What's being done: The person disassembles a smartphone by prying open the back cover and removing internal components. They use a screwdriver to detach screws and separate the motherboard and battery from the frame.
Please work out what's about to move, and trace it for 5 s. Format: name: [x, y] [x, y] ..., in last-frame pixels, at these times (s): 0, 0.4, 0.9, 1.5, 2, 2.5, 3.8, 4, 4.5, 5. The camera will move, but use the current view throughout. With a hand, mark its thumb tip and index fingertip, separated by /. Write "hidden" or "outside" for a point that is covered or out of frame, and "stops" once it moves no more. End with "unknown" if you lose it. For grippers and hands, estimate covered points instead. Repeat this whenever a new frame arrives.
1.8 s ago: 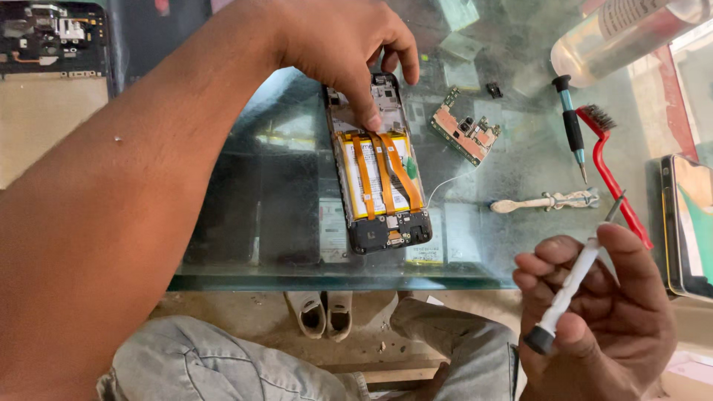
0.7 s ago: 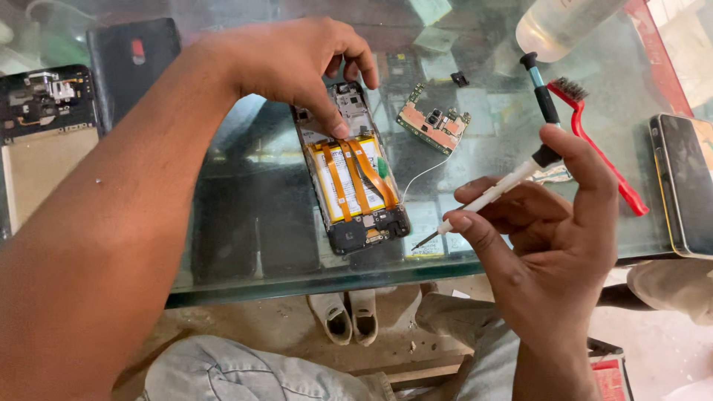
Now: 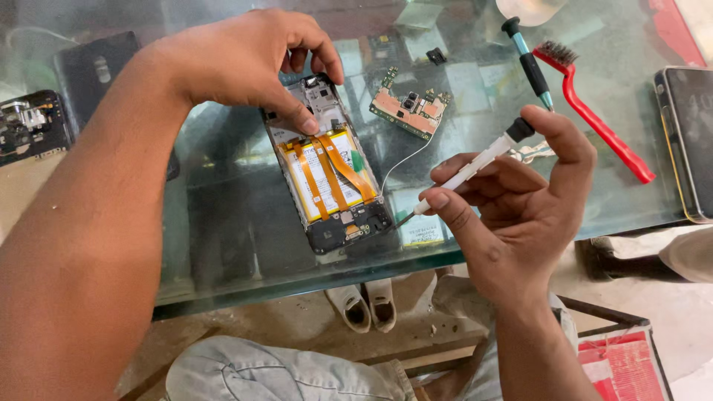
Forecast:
white screwdriver with black cap: [468, 172] [459, 177] [449, 174] [437, 176] [440, 179] [427, 186] [400, 186] [403, 179] [401, 195] [401, 182]
right hand: [433, 192]/[526, 120] [425, 197]/[514, 126] [419, 188]/[509, 119] [406, 191]/[495, 126] [409, 191]/[500, 129] [397, 205]/[481, 134] [370, 214]/[434, 138] [384, 199]/[449, 137] [397, 205]/[432, 137] [374, 218]/[440, 119]

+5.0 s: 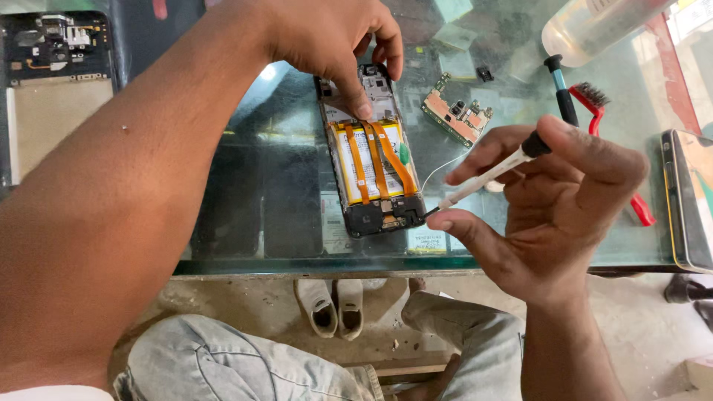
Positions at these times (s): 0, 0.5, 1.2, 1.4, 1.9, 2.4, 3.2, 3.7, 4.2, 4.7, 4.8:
right hand: [444, 207]/[551, 120] [436, 198]/[546, 127] [434, 206]/[547, 125] [439, 215]/[535, 127] [438, 207]/[544, 124] [443, 208]/[557, 128] [444, 213]/[565, 122] [456, 201]/[588, 111] [457, 202]/[583, 115] [466, 206]/[578, 132] [438, 219]/[576, 128]

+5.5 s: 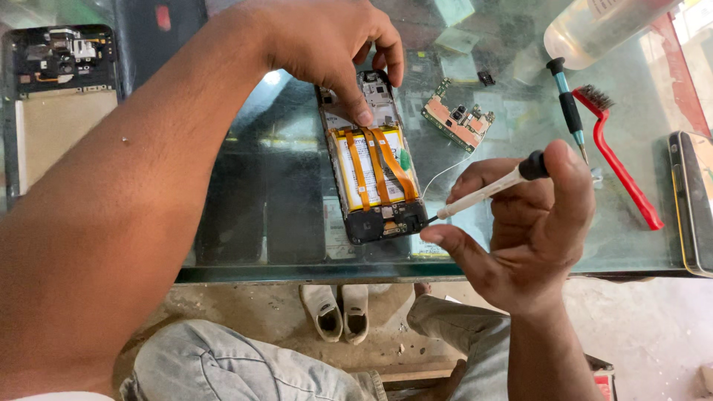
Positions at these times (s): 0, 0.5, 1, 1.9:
white screwdriver with black cap: [486, 193] [493, 185] [505, 186] [516, 183]
right hand: [435, 227]/[564, 138] [447, 214]/[571, 130] [458, 212]/[593, 130] [468, 210]/[615, 140]

